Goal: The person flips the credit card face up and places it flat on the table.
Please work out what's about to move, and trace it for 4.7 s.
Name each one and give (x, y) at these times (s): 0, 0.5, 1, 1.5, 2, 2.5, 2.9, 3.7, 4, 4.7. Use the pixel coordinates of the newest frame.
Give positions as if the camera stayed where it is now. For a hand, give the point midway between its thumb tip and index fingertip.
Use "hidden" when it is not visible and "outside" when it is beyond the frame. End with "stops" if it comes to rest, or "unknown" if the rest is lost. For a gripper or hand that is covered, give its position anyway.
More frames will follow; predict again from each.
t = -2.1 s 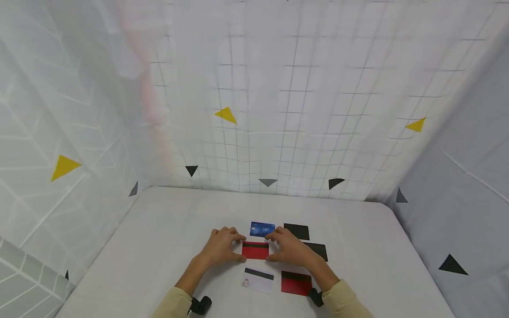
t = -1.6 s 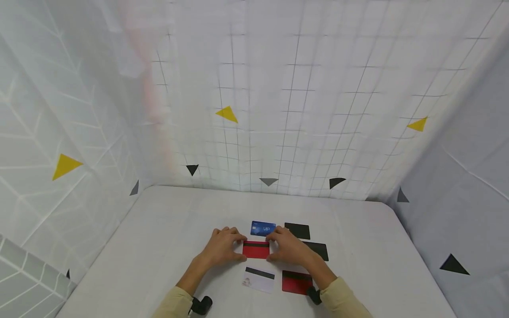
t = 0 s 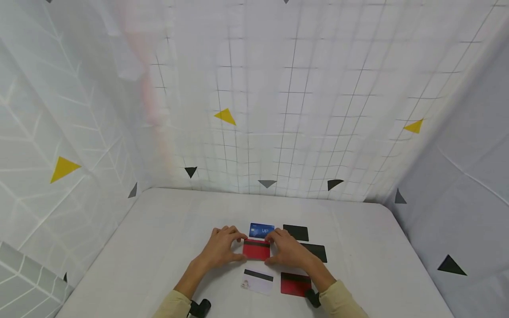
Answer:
left hand: (252, 250) (252, 246) (256, 248) (262, 249) (263, 249) (261, 246) (259, 244) (259, 244) (260, 245) (258, 249)
right hand: (270, 253) (271, 247) (267, 241) (264, 240) (262, 240) (263, 241) (262, 242) (261, 246) (260, 247) (267, 252)

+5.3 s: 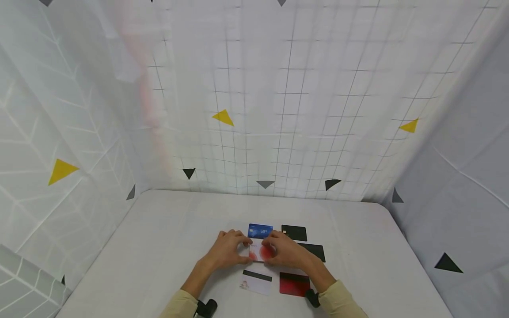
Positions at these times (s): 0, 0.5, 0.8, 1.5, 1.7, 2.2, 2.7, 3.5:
left hand: (257, 253) (258, 254) (258, 254) (258, 254) (262, 252) (275, 252) (294, 253) (303, 253)
right hand: (268, 256) (268, 256) (268, 256) (269, 256) (272, 256) (287, 255) (307, 256) (318, 254)

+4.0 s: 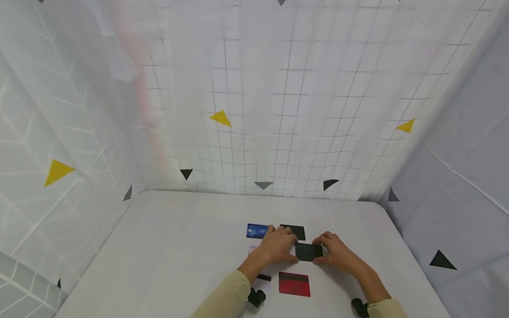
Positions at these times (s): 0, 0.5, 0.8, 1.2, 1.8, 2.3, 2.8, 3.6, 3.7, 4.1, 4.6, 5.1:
dark green VIP card: (309, 252) (309, 253) (310, 253) (310, 254) (310, 252) (305, 247) (301, 245) (301, 247) (302, 246) (302, 247) (300, 251) (298, 257)
left hand: (303, 252) (304, 252) (305, 253) (305, 253) (303, 253) (301, 253) (302, 255) (304, 250) (303, 249) (300, 246) (295, 251) (293, 257)
right hand: (318, 254) (318, 254) (318, 255) (319, 257) (318, 254) (312, 247) (306, 245) (304, 246) (304, 246) (302, 248) (302, 254) (301, 260)

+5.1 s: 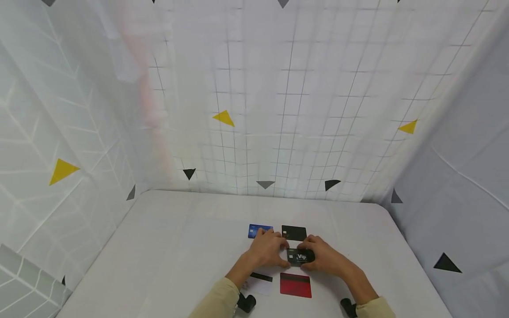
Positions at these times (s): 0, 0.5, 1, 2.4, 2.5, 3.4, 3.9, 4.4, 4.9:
left hand: (295, 257) (295, 257) (295, 257) (290, 280) (291, 281) (291, 285) stops

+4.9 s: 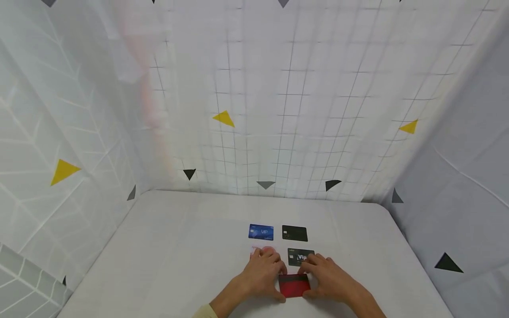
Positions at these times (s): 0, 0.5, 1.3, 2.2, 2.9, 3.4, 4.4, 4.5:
dark red credit card: (294, 285) (296, 283) (295, 273) (296, 270) (300, 276) (298, 282) stops
left hand: (292, 288) (292, 284) (295, 279) (295, 274) (296, 278) (294, 284) stops
right hand: (305, 287) (305, 286) (300, 271) (297, 272) (297, 280) (298, 286) stops

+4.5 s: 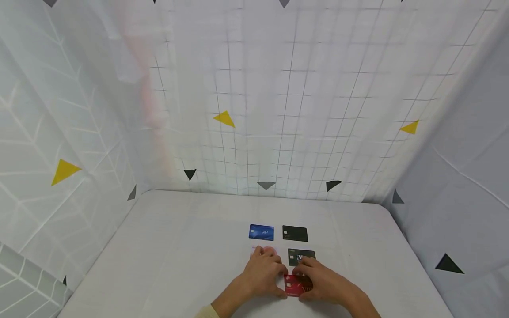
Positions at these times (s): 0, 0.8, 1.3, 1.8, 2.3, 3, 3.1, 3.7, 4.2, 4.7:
dark red credit card: (298, 285) hidden hidden (311, 279) stops
left hand: (293, 287) (266, 279) (255, 281) (255, 281) (254, 284) (254, 278) (255, 279) (263, 278) stops
right hand: (300, 288) (278, 283) (272, 287) (273, 288) (272, 288) (271, 277) (270, 275) (262, 271) (262, 275) (261, 278)

